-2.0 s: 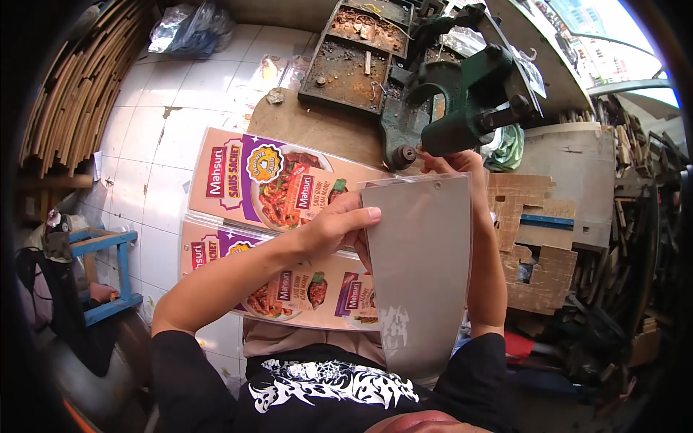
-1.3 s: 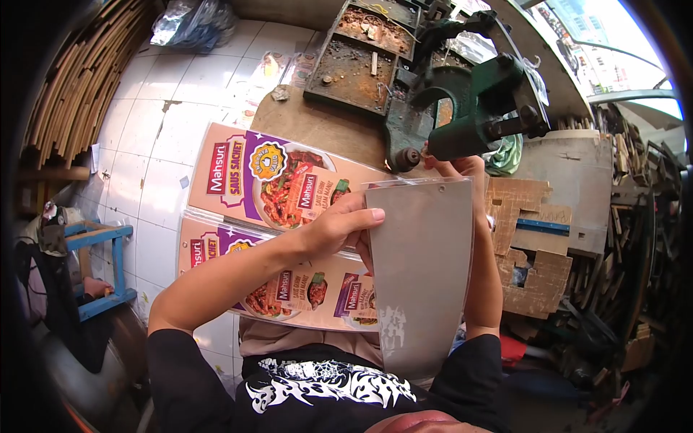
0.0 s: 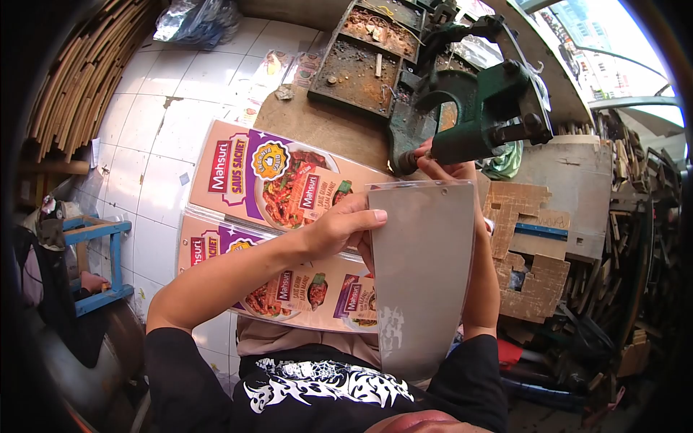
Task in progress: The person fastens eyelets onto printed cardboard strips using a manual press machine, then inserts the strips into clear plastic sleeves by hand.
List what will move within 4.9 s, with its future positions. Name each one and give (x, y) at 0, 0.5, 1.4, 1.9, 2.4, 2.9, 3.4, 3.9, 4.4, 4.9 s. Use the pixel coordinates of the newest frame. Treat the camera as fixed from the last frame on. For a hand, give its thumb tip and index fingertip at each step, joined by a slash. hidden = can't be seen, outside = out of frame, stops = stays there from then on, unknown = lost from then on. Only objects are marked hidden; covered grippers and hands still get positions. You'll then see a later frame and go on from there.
printed cardboard strip in clear sleeve: (422, 276) (420, 267) (433, 252) (434, 251) (432, 252) (431, 258) (432, 258) (431, 260) (440, 281) (465, 349)
left hand: (386, 215)/(405, 218) (388, 202)/(401, 198) (400, 194)/(406, 183) (400, 193)/(407, 186) (401, 193)/(404, 183) (401, 192)/(406, 183) (401, 193)/(407, 185) (400, 193)/(406, 183) (402, 197)/(414, 203) (432, 234)/(441, 219)
right hand: (420, 159)/(420, 150) (453, 253)/(461, 214) (452, 233)/(469, 202) (452, 233)/(468, 202) (450, 234)/(466, 204) (450, 234)/(466, 203) (450, 234)/(467, 203) (450, 234)/(465, 205) (470, 256)/(469, 236) (472, 321)/(430, 344)

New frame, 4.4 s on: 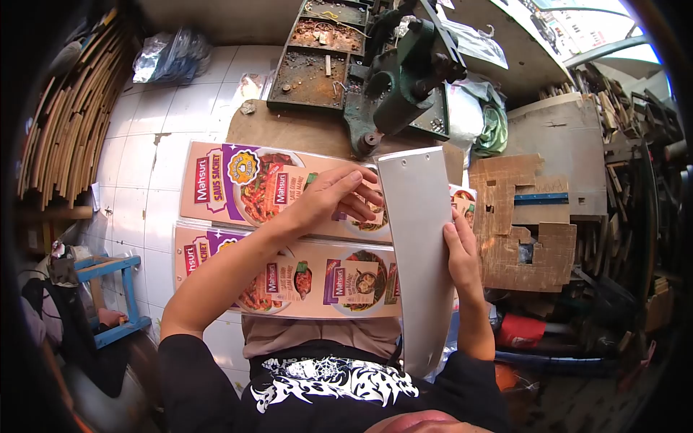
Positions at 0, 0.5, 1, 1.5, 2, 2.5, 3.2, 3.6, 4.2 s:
printed cardboard strip in clear sleeve: (422, 254) (446, 305) (411, 320) (386, 321) (355, 310) (322, 299) (326, 270) stops
left hand: (358, 175)/(375, 180) (380, 197)/(392, 185) (365, 302)/(367, 267) (339, 294)/(345, 272) (274, 279)/(281, 274) (169, 298)/(173, 292) (185, 278)/(166, 268) (189, 272)/(170, 255) (188, 271)/(169, 249)
right hand: (447, 224)/(443, 204) (452, 285)/(415, 316) (409, 320)/(386, 358) (384, 323)/(363, 362) (394, 280)/(360, 288) (495, 293)/(487, 284) (466, 286)/(473, 269) (453, 285)/(468, 270) (454, 288)/(468, 272)

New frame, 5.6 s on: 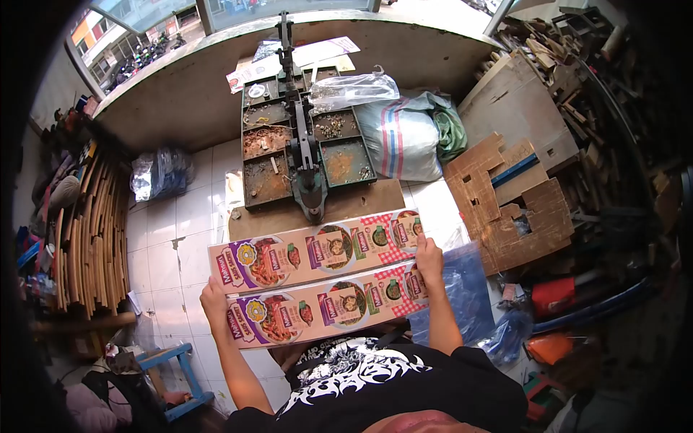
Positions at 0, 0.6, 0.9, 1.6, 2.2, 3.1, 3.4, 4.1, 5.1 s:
left hand: (211, 276)/(219, 285) (212, 274)/(220, 286) (211, 274)/(218, 285) (211, 274)/(217, 286) (211, 274)/(218, 286) (211, 274)/(219, 285) (211, 275)/(212, 280) (281, 258)/(266, 241) (281, 258)/(269, 249)
right hand: (421, 235)/(422, 246) (419, 233)/(421, 245) (420, 233)/(421, 245) (419, 231)/(420, 241) (418, 230)/(420, 241) (418, 231)/(419, 240) (422, 231)/(429, 232) (338, 255)/(351, 235) (340, 253)/(349, 240)

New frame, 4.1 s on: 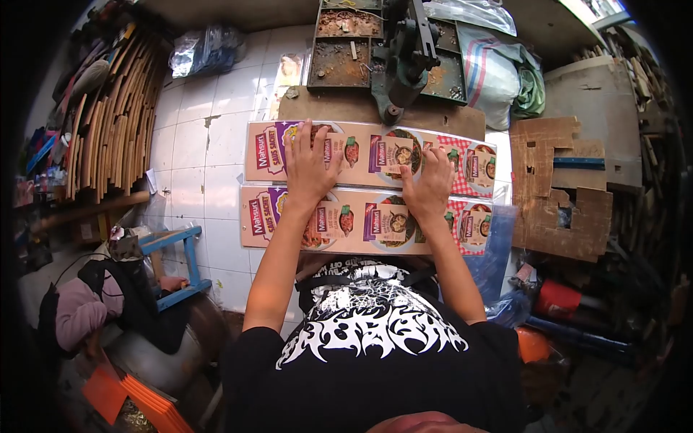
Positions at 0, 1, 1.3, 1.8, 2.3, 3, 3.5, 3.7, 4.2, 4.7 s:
left hand: (338, 152)/(325, 128) (338, 153)/(327, 138) stops
right hand: (405, 168)/(427, 151) (410, 167)/(425, 156) (409, 168)/(422, 160) (406, 171)/(419, 160) (406, 172)/(420, 159) (407, 172)/(422, 155) (407, 171)/(418, 161) (408, 170)/(418, 162) (409, 171)/(420, 162) (411, 173)/(425, 161)

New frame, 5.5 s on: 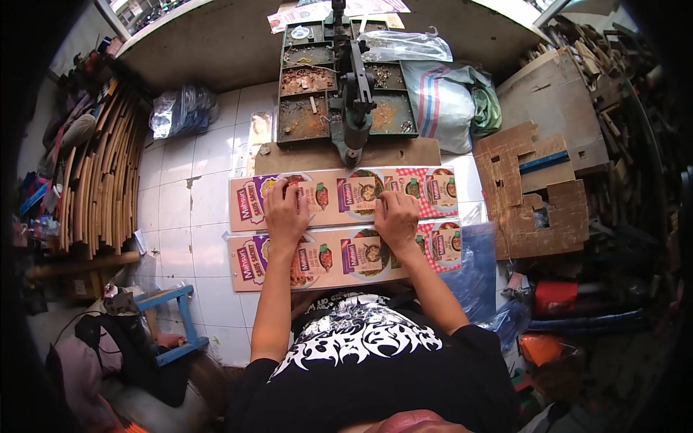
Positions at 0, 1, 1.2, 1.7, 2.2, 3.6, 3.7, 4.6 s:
right hand: (381, 200)/(385, 194) (406, 124)/(405, 125) (408, 123)/(405, 124) (404, 123)/(401, 122) (409, 126)/(406, 124) (401, 124)/(401, 124) (405, 122)/(404, 123) (408, 121)/(407, 120)

